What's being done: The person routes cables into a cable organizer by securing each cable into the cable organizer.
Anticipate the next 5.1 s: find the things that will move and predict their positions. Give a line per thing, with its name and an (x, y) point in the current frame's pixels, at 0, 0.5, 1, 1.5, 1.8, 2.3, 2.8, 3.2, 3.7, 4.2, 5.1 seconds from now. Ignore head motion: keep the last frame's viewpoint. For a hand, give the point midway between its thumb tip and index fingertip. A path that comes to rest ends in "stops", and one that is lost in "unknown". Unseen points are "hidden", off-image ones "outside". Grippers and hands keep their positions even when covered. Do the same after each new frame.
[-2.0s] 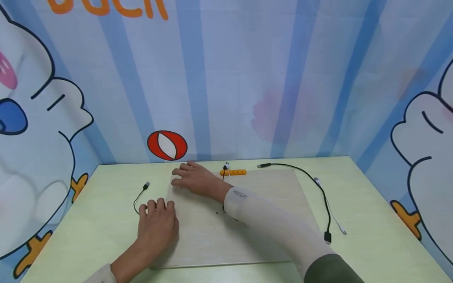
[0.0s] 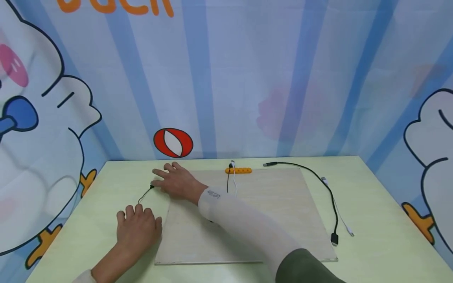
short thin black cable: (141, 199) (140, 199) (141, 199) (142, 200) (152, 200) (166, 200) (174, 198) (178, 199) (187, 196) (194, 196) (208, 192)
left hand: (159, 218) (155, 219) (153, 217) (153, 219) (156, 220) (166, 215) (173, 214) (177, 213) (185, 212) (191, 212) (207, 206)
right hand: (162, 183) (161, 184) (162, 186) (162, 186) (167, 181) (178, 176) (185, 174) (189, 173) (196, 171) (201, 171) (215, 169)

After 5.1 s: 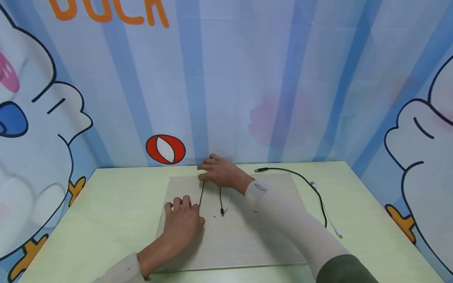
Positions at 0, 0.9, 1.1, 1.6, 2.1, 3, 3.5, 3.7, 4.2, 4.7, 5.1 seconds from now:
short thin black cable: (201, 197) (212, 194) (213, 194) (218, 194) (224, 191) (231, 189) (221, 188) (221, 187) (222, 180) stops
left hand: (199, 212) (210, 207) (212, 206) (216, 205) (221, 203) (232, 201) (231, 201) (232, 201) (234, 202) stops
right hand: (208, 175) (215, 172) (217, 172) (222, 171) (226, 169) (231, 167) stops

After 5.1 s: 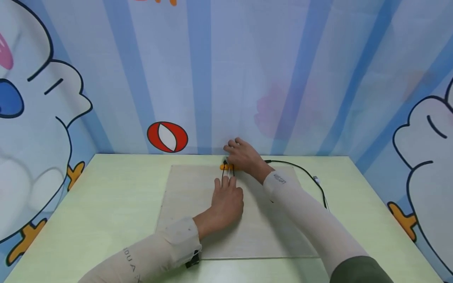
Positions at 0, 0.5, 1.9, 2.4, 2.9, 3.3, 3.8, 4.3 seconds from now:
short thin black cable: (234, 173) (234, 173) (243, 176) stops
left hand: (237, 195) (235, 195) (238, 185) (240, 177) (252, 177) (259, 178) (263, 176) (271, 176)
right hand: (234, 159) (231, 161) (247, 162) (258, 167) (268, 175) (278, 181) (288, 188) (298, 195)

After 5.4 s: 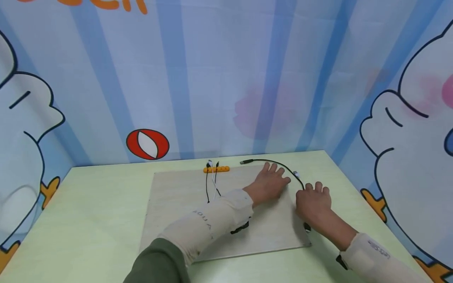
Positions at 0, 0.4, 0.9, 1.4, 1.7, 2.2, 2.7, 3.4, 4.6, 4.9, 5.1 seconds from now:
short white cable: (297, 175) (297, 175) (297, 175) hidden hidden hidden hidden hidden (291, 195) (286, 193) (283, 194)
left hand: (279, 181) (283, 181) (289, 176) (289, 175) (291, 175) (294, 174) (295, 173) (296, 173) (280, 171) (276, 171) (272, 171)
right hand: (295, 197) (303, 198) (309, 204) (310, 209) (311, 211) (309, 207) (308, 206) (309, 206) (296, 202) (291, 202) (289, 203)

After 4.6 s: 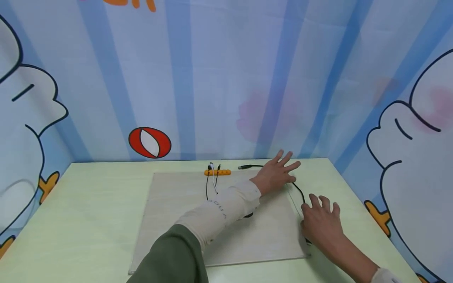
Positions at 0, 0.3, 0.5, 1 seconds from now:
short white cable: (293, 202) (288, 201) (285, 201) (278, 200)
left hand: (283, 177) (278, 176) (274, 176) (268, 176)
right hand: (298, 210) (293, 210) (290, 211) (282, 211)

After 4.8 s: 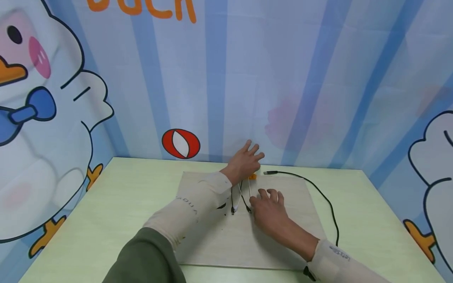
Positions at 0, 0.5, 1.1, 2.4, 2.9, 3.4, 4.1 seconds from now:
short white cable: (250, 190) (251, 187) (252, 187) (255, 195) (258, 206) stops
left hand: (247, 166) (251, 168) (254, 169) (252, 166) (266, 168) (282, 173) (305, 186)
right hand: (252, 201) (253, 201) (253, 201) (264, 208) (282, 211) (301, 217) (322, 225)

